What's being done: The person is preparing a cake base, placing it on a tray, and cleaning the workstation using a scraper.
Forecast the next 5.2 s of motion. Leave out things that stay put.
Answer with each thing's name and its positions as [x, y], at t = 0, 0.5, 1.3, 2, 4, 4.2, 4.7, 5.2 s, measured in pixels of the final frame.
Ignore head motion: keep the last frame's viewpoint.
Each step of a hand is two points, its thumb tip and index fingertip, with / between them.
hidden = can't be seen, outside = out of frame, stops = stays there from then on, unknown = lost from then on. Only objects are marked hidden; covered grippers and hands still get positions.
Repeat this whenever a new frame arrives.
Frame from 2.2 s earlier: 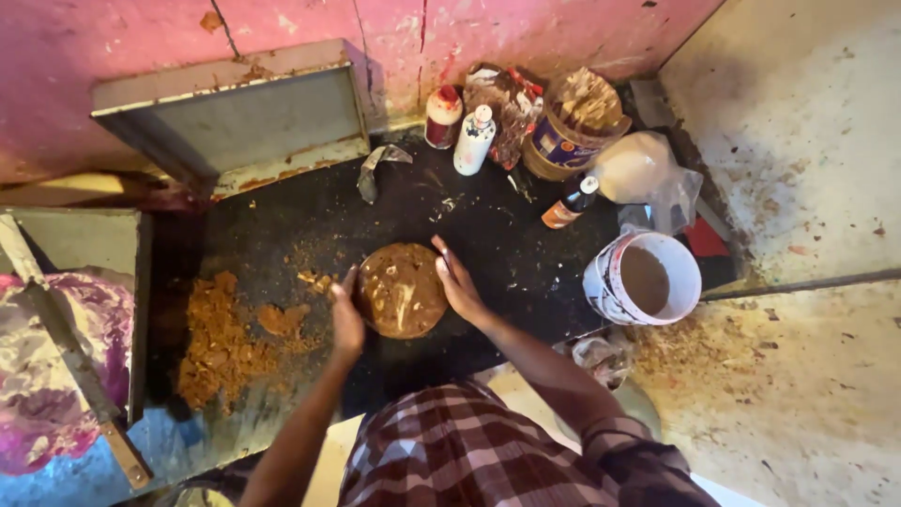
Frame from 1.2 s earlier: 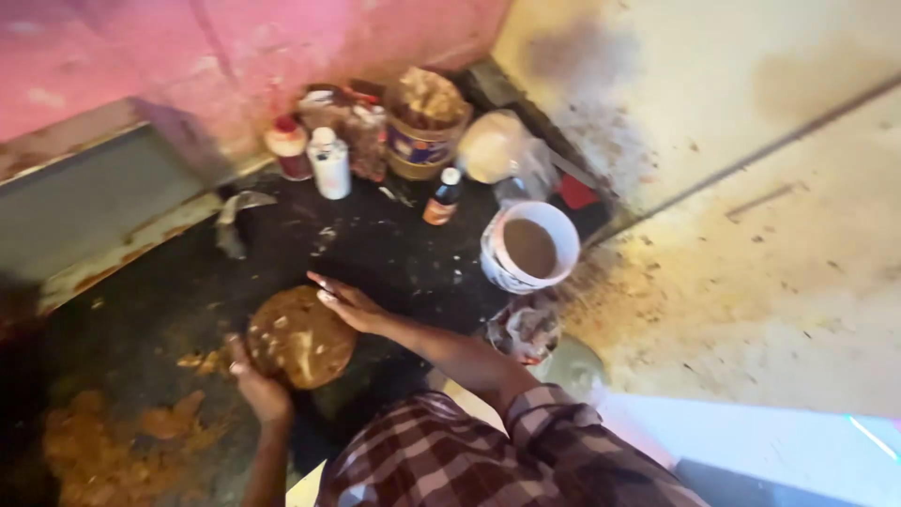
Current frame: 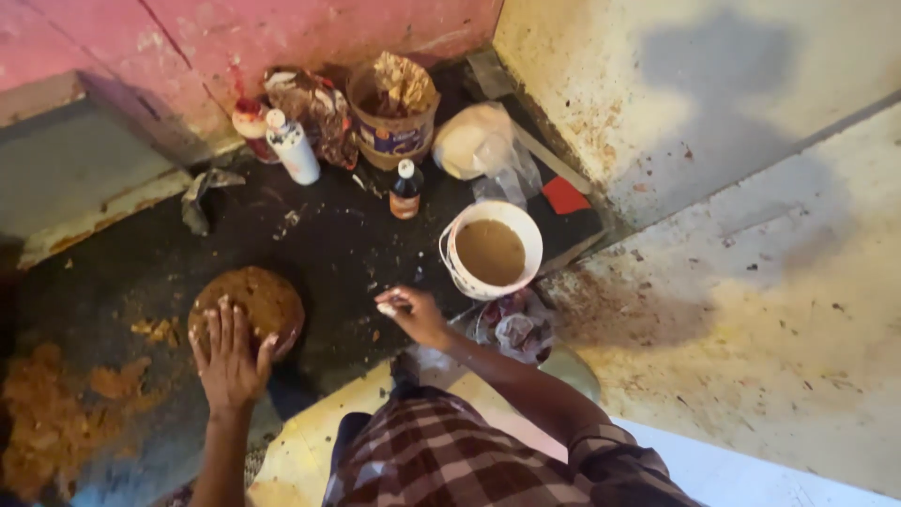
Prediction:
left hand: [274, 337]/[236, 304] [335, 373]/[312, 344] outside outside unknown
right hand: [382, 310]/[379, 300] [461, 359]/[455, 348] outside outside unknown

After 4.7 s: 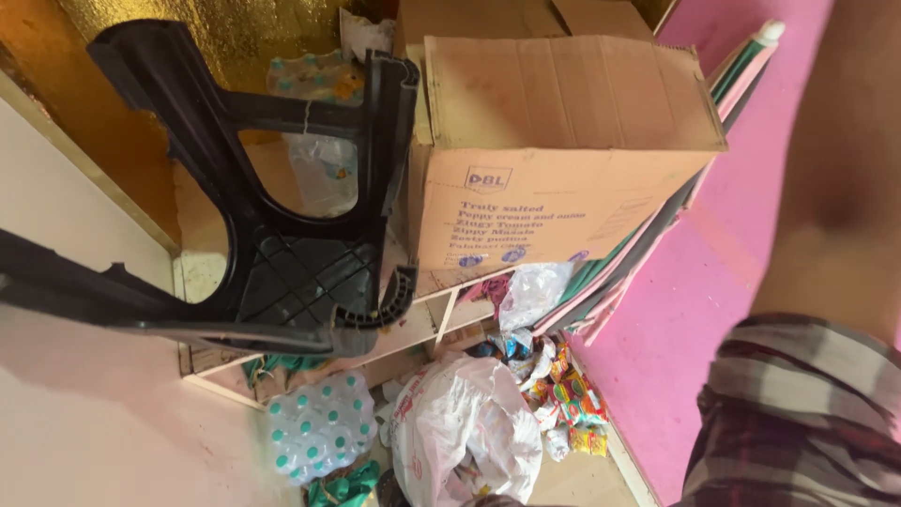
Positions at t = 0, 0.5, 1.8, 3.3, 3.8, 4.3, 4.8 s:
left hand: [71, 335]/[50, 316] outside unknown

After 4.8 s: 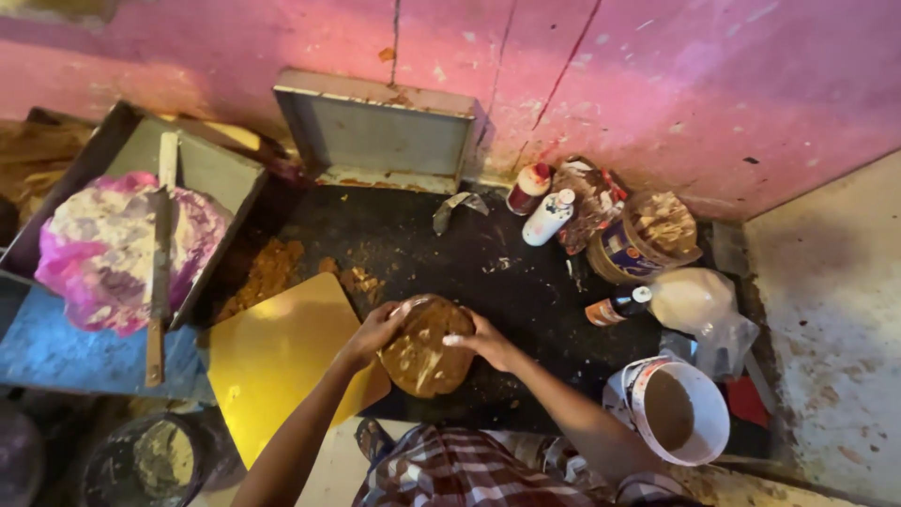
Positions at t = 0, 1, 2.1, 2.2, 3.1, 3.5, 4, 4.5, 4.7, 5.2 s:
round chocolate cake: [427, 346] [261, 375] [265, 380] [265, 379] [333, 381] [483, 431] [601, 490] [705, 446] [709, 433] [705, 422]
square gold cake board: [289, 363] [275, 371] [264, 386] [264, 386] [325, 386] [474, 432] [599, 478] [693, 444] [698, 429] [699, 427]
left hand: [405, 307]/[411, 310] [214, 364]/[201, 347] [173, 386]/[209, 359] [170, 413]/[174, 395] [245, 444]/[257, 445] [384, 448]/[389, 466] [531, 410]/[543, 419] [522, 352]/[533, 349] [471, 348]/[480, 341] [431, 341]/[433, 325]
right hand: [446, 341]/[447, 309] [298, 327]/[303, 298] [312, 363]/[316, 339] [320, 358]/[326, 335] [414, 393]/[410, 393] [558, 474]/[556, 460] outside outside outside/[712, 486] [720, 494]/[698, 471]

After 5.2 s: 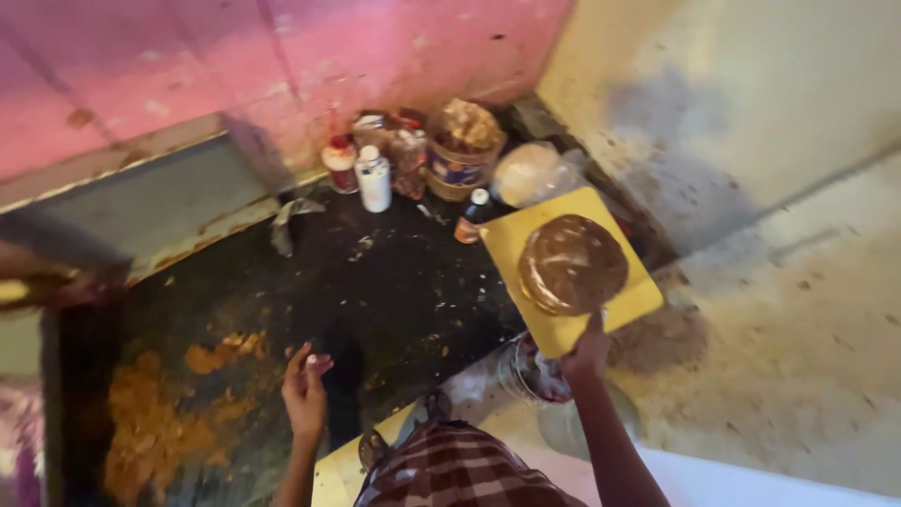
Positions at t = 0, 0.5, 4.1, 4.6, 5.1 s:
left hand: [311, 360]/[307, 345] [175, 462]/[152, 454] outside [142, 398]/[56, 401] [363, 266]/[358, 236]
right hand: [604, 311]/[586, 305] [623, 350]/[591, 322] [268, 70]/outside [381, 114]/[400, 74] [530, 174]/[536, 169]

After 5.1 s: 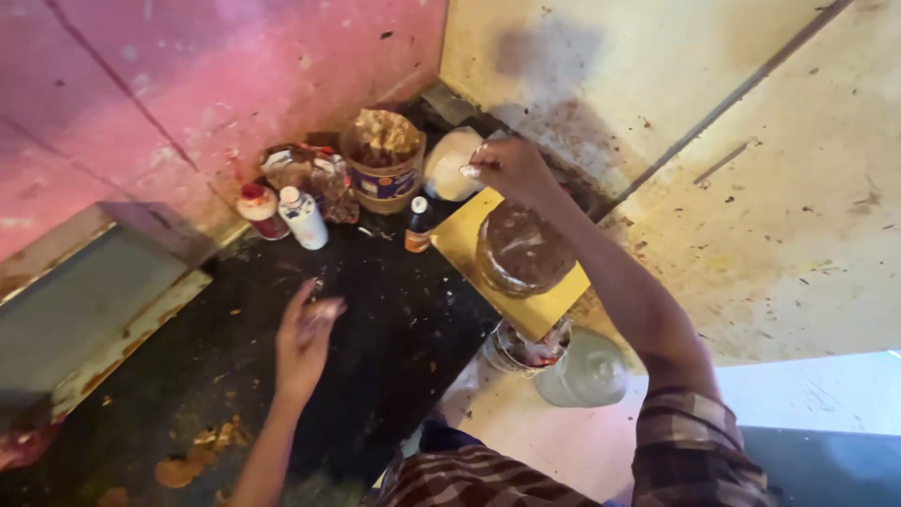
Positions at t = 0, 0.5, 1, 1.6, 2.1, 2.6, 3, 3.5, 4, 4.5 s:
round chocolate cake: [524, 249] [524, 249] [524, 249] [524, 249] [524, 249] [524, 249] [524, 249] [567, 262] [798, 437] outside
square gold cake board: [515, 261] [515, 261] [515, 261] [515, 261] [515, 261] [515, 261] [515, 261] [557, 265] [792, 439] outside
chocolate-smeared tub with blue label: [383, 161] [381, 146] [416, 96] stops
red syrup bottle: [262, 211] [262, 211] [262, 211] [262, 191] [327, 142] [338, 151] stops
white bottle: [303, 218] [303, 218] [303, 218] [297, 203] [358, 152] [369, 155] stops
crumpled brown foil packet: [318, 180] [318, 180] [318, 180] [312, 175] [380, 127] [392, 131] stops
left hand: [330, 314]/[313, 284] [376, 173]/[378, 166] [404, 150]/[404, 134] [331, 211]/[253, 193] [376, 170]/[323, 150] [386, 234]/[363, 210] [453, 271]/[435, 262] [491, 270]/[485, 260] [561, 377]/[563, 342] [340, 407]/[343, 382]
right hand: [470, 173]/[473, 166] [494, 140]/[497, 131] [513, 145]/[507, 137] [322, 142]/[314, 136] [402, 95]/[390, 73] [589, 166]/[590, 154] [601, 296]/[616, 292] [631, 295]/[612, 281] outside/[834, 469] outside

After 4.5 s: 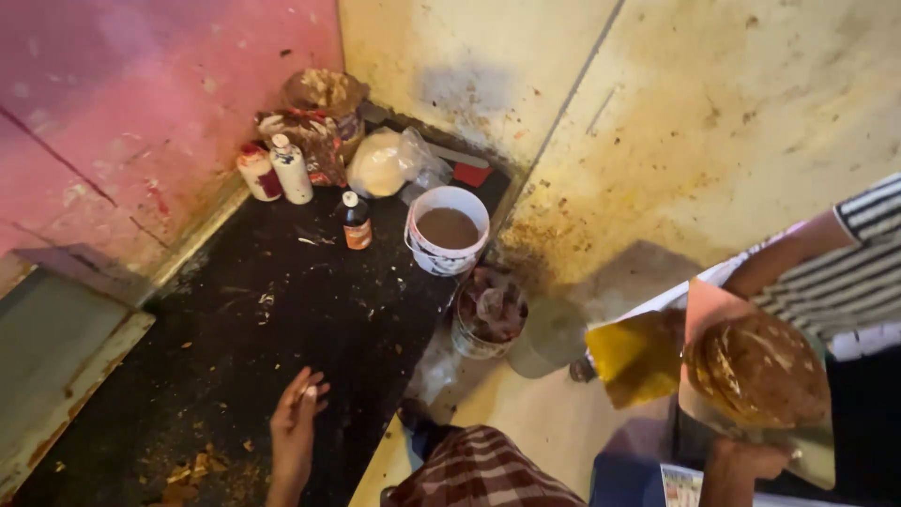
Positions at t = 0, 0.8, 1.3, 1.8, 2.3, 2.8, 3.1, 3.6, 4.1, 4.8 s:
round chocolate cake: [757, 373] [741, 366] [739, 348] [737, 354] [759, 353] [803, 329] hidden hidden hidden hidden
square gold cake board: [756, 380] [730, 354] [726, 344] [726, 353] [748, 357] [787, 311] hidden hidden hidden hidden
small dark bottle with orange label: [355, 223] [355, 223] [355, 223] [355, 223] [355, 223] [355, 223] [355, 223] [366, 189] [365, 147] [372, 122]
white bucket of brown liquid: [448, 231] [448, 231] [448, 231] [448, 231] [448, 231] [458, 214] [464, 213] [488, 158] [453, 115] [435, 123]
left hand: [309, 389]/[307, 370] [278, 437]/[275, 416] [311, 310]/[345, 298] [342, 375]/[351, 362] [357, 376]/[362, 363] [403, 301]/[398, 293] [400, 230]/[354, 221] [394, 182]/[360, 171] [388, 151]/[349, 135] [432, 145]/[409, 125]
right hand: [797, 429]/[790, 386] [795, 444]/[779, 399] [775, 383]/[760, 346] [767, 383]/[757, 353] [701, 391]/[695, 370] [492, 211]/[499, 205] [492, 197]/[486, 196] [511, 146]/[507, 148] [477, 108]/[477, 110] [455, 151]/[470, 146]

